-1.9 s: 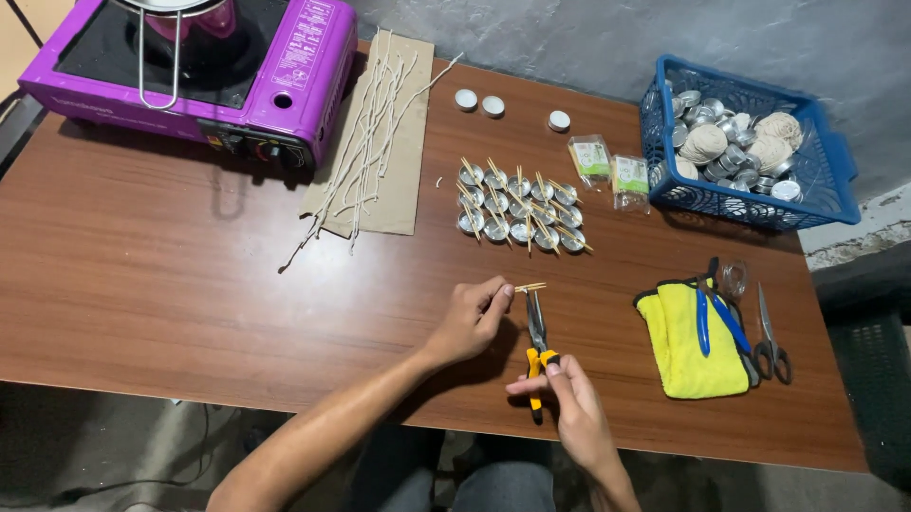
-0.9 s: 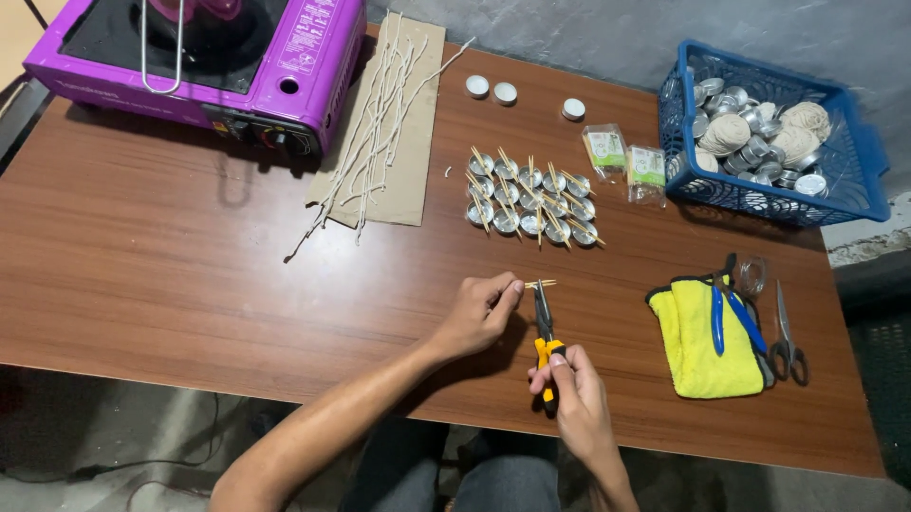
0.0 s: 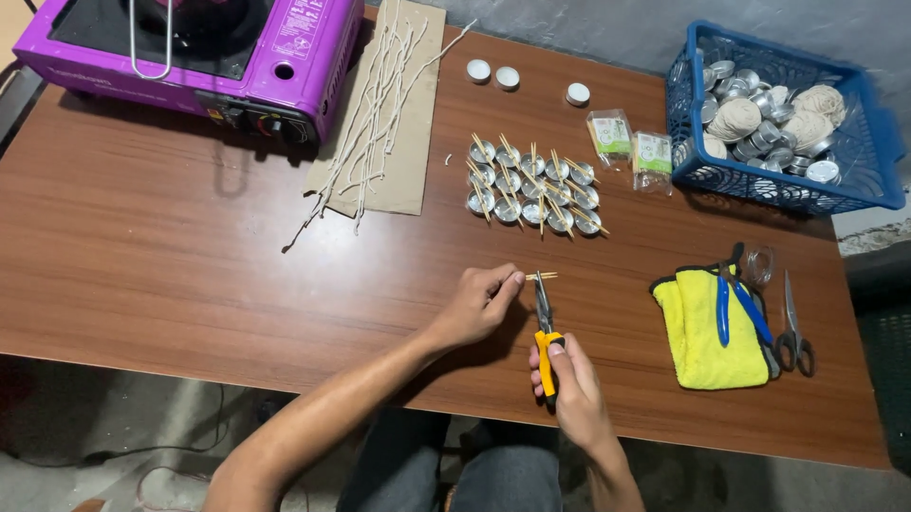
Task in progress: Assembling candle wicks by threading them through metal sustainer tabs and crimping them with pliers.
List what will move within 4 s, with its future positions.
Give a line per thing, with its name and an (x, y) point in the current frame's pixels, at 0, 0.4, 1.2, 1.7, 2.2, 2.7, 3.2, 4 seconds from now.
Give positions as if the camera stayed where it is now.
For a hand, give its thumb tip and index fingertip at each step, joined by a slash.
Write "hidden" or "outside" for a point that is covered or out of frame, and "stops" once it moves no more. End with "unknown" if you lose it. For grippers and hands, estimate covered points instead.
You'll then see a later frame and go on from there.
yellow-handled needle-nose pliers: (547, 334) (544, 332) (602, 305) (594, 305) stops
left hand: (523, 279)/(513, 303) (520, 275)/(510, 302) (517, 270)/(494, 294) (523, 280)/(500, 302) (523, 282)/(499, 303) (525, 283)/(502, 305) stops
right hand: (552, 345)/(533, 352) (556, 346)/(527, 336) (597, 331)/(618, 323) (590, 330)/(611, 323) (592, 332)/(610, 324) (594, 333)/(614, 326) (599, 331)/(625, 330) (592, 330)/(617, 326)

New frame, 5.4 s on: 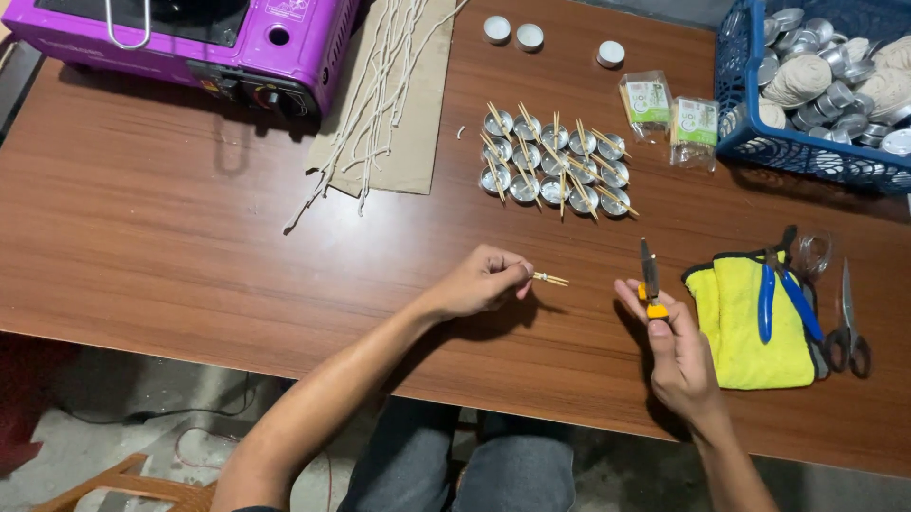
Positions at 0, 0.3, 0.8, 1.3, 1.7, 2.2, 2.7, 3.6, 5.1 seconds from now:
yellow-handled needle-nose pliers: (652, 296) (650, 306) (603, 296) (604, 296) (607, 286) (596, 286) (635, 292) (615, 298) (613, 298)
left hand: (532, 270)/(518, 301) (536, 283)/(526, 305) (539, 282)/(529, 311) (540, 284)/(533, 313) (545, 273)/(536, 304) (540, 274)/(523, 297) (533, 261)/(508, 284) (536, 267)/(515, 289) (537, 273)/(516, 295)
right hand: (649, 323)/(635, 292) (590, 326)/(632, 337) (555, 301)/(586, 318) (560, 297)/(588, 318) (559, 291)/(592, 314) (560, 286)/(590, 310) (620, 320)/(652, 320) (602, 318)/(630, 321) (608, 320)/(634, 323)

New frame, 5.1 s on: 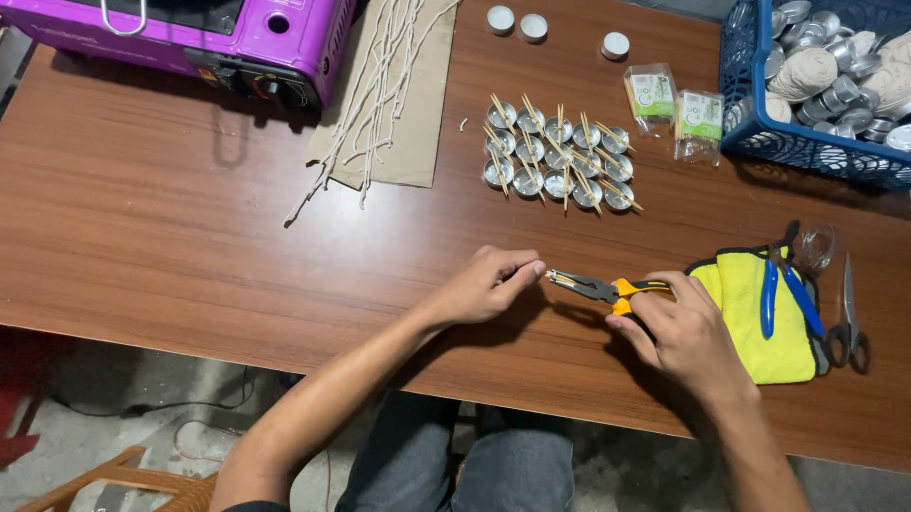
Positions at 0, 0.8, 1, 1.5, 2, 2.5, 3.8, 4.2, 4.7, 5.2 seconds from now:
yellow-handled needle-nose pliers: (618, 294) (618, 296) (618, 297) (619, 309) (564, 306) (564, 300) (731, 232) (722, 238) stops
toothpick pair holding a wick: (555, 276) (555, 277) (555, 278) (545, 243) (540, 239) (543, 244) (540, 241) (528, 233) (511, 211) (516, 211)
left hand: (542, 268)/(520, 290) (544, 269)/(518, 295) (544, 268)/(520, 296) (528, 246)/(519, 276) (525, 245)/(519, 272) (533, 247)/(519, 277) (524, 235)/(509, 270) (509, 227)/(498, 261) (496, 214)/(489, 252) (501, 210)/(487, 249)
right hand: (612, 317)/(638, 320) (608, 321)/(641, 319) (610, 320)/(639, 319) (630, 321)/(598, 321) (574, 313)/(560, 334) (579, 304)/(559, 332) (721, 239)/(730, 258) (703, 244)/(727, 257) (900, 127)/(893, 124) (845, 107)/(867, 125)

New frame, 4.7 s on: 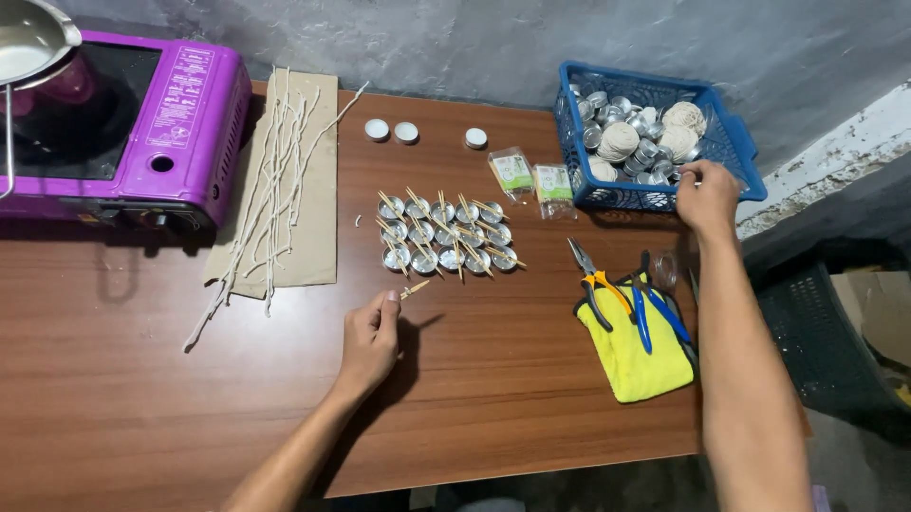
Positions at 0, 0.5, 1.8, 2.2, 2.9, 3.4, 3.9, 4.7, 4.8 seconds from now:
toothpick pair holding a wick: (408, 292) (412, 291) (448, 332) (473, 311) (479, 312) (477, 309) (476, 307) (484, 300) (497, 295)
aluminium tealight cup: hidden hidden (474, 310) (478, 310) (478, 310) (478, 310) (478, 310) (484, 306) (497, 299)
left hand: (394, 298)/(395, 334) (397, 294)/(391, 331) (436, 331)/(424, 357) (421, 314)/(417, 347) (406, 300)/(409, 328) stops
right hand: (687, 172)/(683, 171) (644, 166)/(666, 174) (467, 338)/(463, 322) (501, 319)/(495, 316) (498, 328)/(500, 300) (499, 321)/(493, 313) (498, 318)/(493, 314) (481, 323)/(504, 299) (492, 314)/(518, 294)

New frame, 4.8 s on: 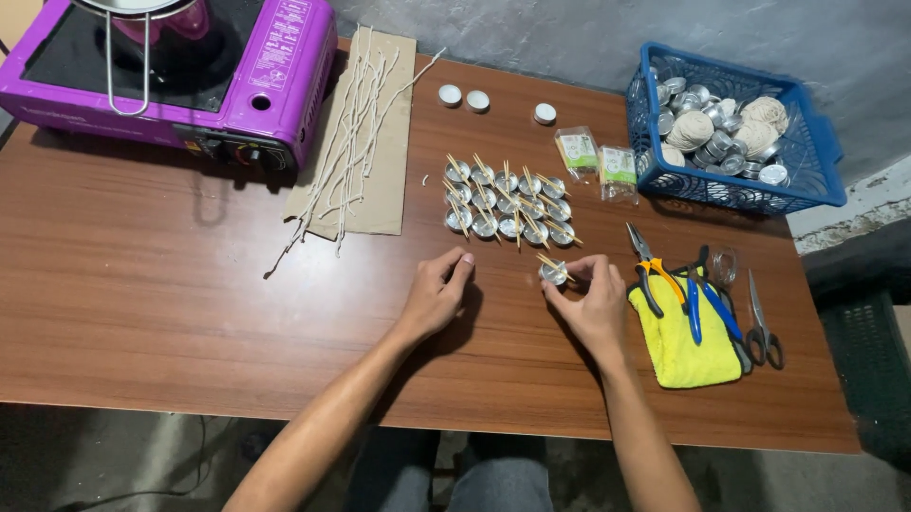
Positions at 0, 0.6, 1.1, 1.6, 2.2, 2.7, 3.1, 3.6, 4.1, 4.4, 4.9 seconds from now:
steel melting pot with wire handle: (134, 3) (134, 3) (134, 3) (134, 3) outside outside outside outside outside (386, 3) (533, 140)
left hand: (470, 260)/(471, 285) (470, 261)/(470, 286) (419, 238)/(421, 257) (149, 91)/(91, 76) (153, 72)/(137, 79) (147, 75)/(135, 79) (138, 81)/(137, 80) (112, 40)/(98, 46) (236, 53)/(220, 45) (337, 123)/(326, 121) (491, 231)/(478, 232)
right hand: (547, 287)/(576, 270) (556, 273)/(592, 265) (593, 265)/(616, 269) (595, 270)/(615, 274) (589, 270)/(613, 274) (587, 270)/(610, 274) (585, 269)/(609, 272) (581, 270)/(603, 270) (590, 269)/(615, 268) (607, 264)/(620, 272) (554, 225)/(530, 219)

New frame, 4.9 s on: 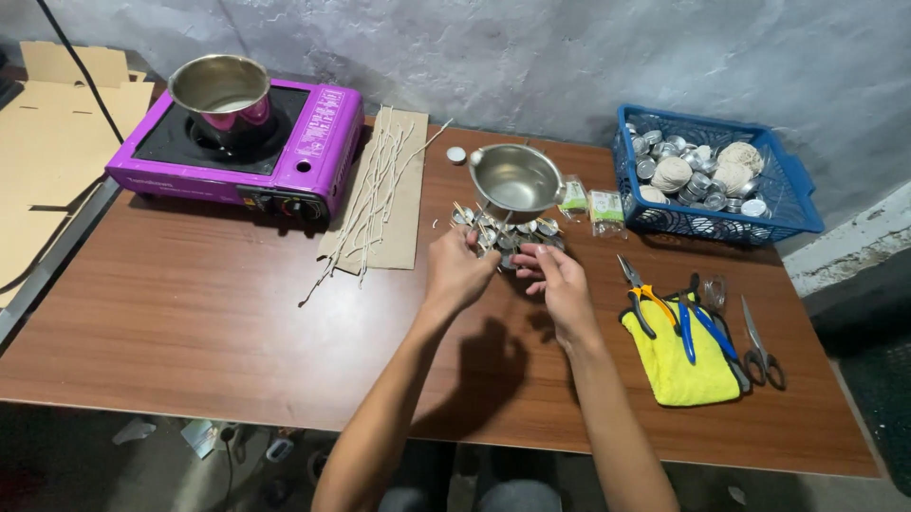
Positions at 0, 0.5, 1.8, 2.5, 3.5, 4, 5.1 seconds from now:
steel melting pot with wire handle: (515, 179) (554, 212) (579, 207) (602, 220) stops
left hand: (486, 254)/(475, 255) (539, 269)/(521, 281) (458, 331)/(449, 329) (414, 363)/(399, 371) stops
right hand: (541, 249)/(521, 246) (542, 250)/(536, 254) (596, 250)/(586, 246) (599, 256)/(602, 259) (586, 256)/(594, 259) stops

